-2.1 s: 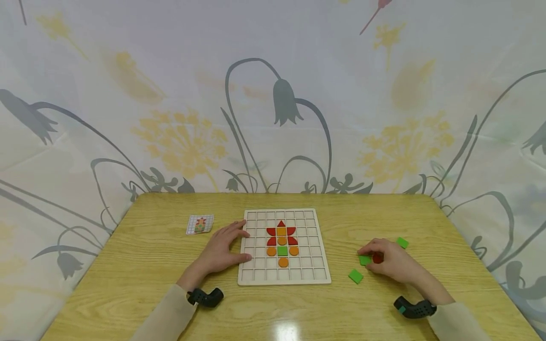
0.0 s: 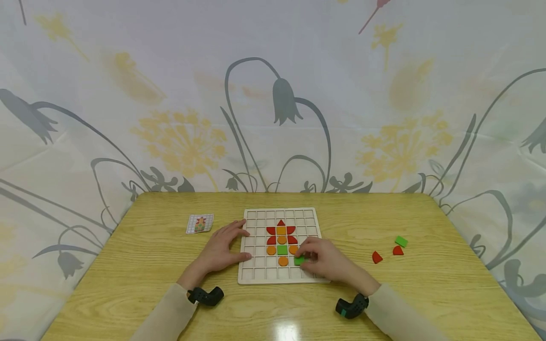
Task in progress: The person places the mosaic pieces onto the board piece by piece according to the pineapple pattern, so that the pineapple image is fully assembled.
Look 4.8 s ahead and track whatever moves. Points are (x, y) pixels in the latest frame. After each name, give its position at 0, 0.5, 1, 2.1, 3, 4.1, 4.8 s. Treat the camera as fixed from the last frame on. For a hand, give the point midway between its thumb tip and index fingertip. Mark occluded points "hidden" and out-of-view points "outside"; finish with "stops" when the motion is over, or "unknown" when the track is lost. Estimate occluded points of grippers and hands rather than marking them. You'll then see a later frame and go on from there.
right hand: (300, 261) (300, 262) (299, 261) (306, 256) (349, 263) (352, 270) (348, 268)

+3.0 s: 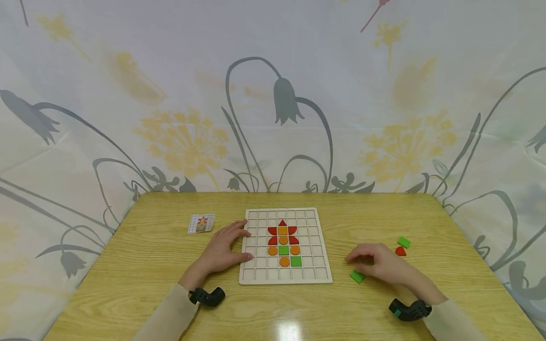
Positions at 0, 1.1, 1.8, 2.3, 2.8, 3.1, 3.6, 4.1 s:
green square tile: (357, 276) (356, 275) (352, 271) (335, 262) (303, 262) (291, 264) (276, 264) (272, 263)
right hand: (350, 264) (353, 270) (350, 269) (335, 261) (305, 263) (292, 265) (278, 263) (274, 265)

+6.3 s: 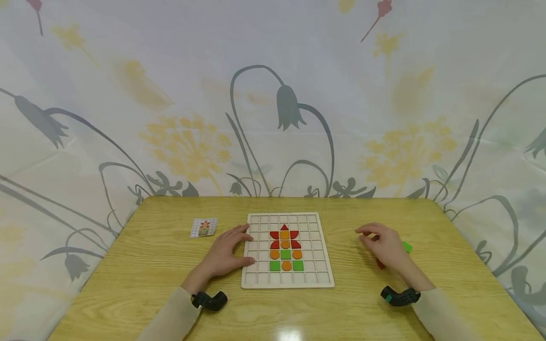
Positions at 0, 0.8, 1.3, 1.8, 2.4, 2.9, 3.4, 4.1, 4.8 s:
green square tile: (408, 247) (410, 247) (410, 248) (408, 247) (408, 248) (401, 244) (361, 250) (297, 275) (291, 277)
right hand: (359, 233) (411, 241) (409, 244) (406, 244) (404, 244) (395, 241) (357, 250) (297, 276) (295, 279)

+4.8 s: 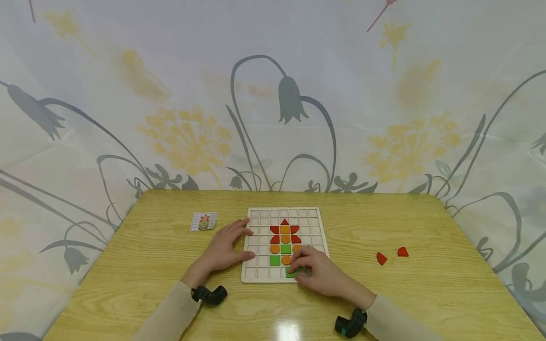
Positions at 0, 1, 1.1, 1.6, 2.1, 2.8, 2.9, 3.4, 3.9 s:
right hand: (295, 274) (291, 273) (292, 273) (299, 264) (347, 245) (396, 243) (397, 244) (397, 249) (398, 251)

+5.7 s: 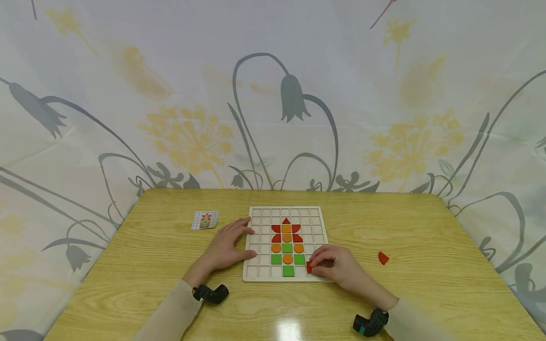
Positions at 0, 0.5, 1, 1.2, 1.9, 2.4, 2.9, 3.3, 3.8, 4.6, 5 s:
red quarter-circle tile: (310, 267) (301, 270) stops
red quarter-circle tile: (383, 258) (383, 258) (383, 258) (383, 258) (383, 258) (383, 258) (383, 258) (383, 258) (384, 254) (377, 250) (345, 252)
right hand: (313, 268) (303, 271) (300, 272) (300, 273) (300, 272) (307, 265) (354, 247) (378, 248) (377, 253) (372, 250) (346, 247)

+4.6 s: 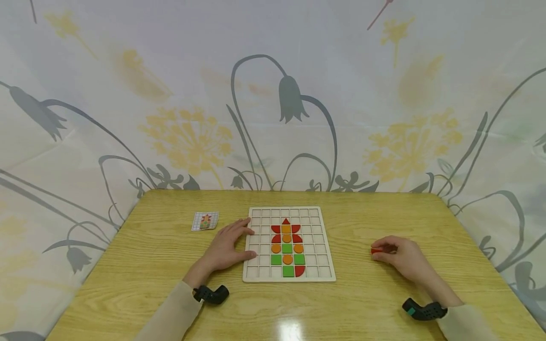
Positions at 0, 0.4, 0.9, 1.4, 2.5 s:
red quarter-circle tile: (376, 250) (345, 252) (310, 257) (281, 264) (276, 271)
right hand: (371, 249) (345, 247) (311, 254) (283, 260) (276, 272)

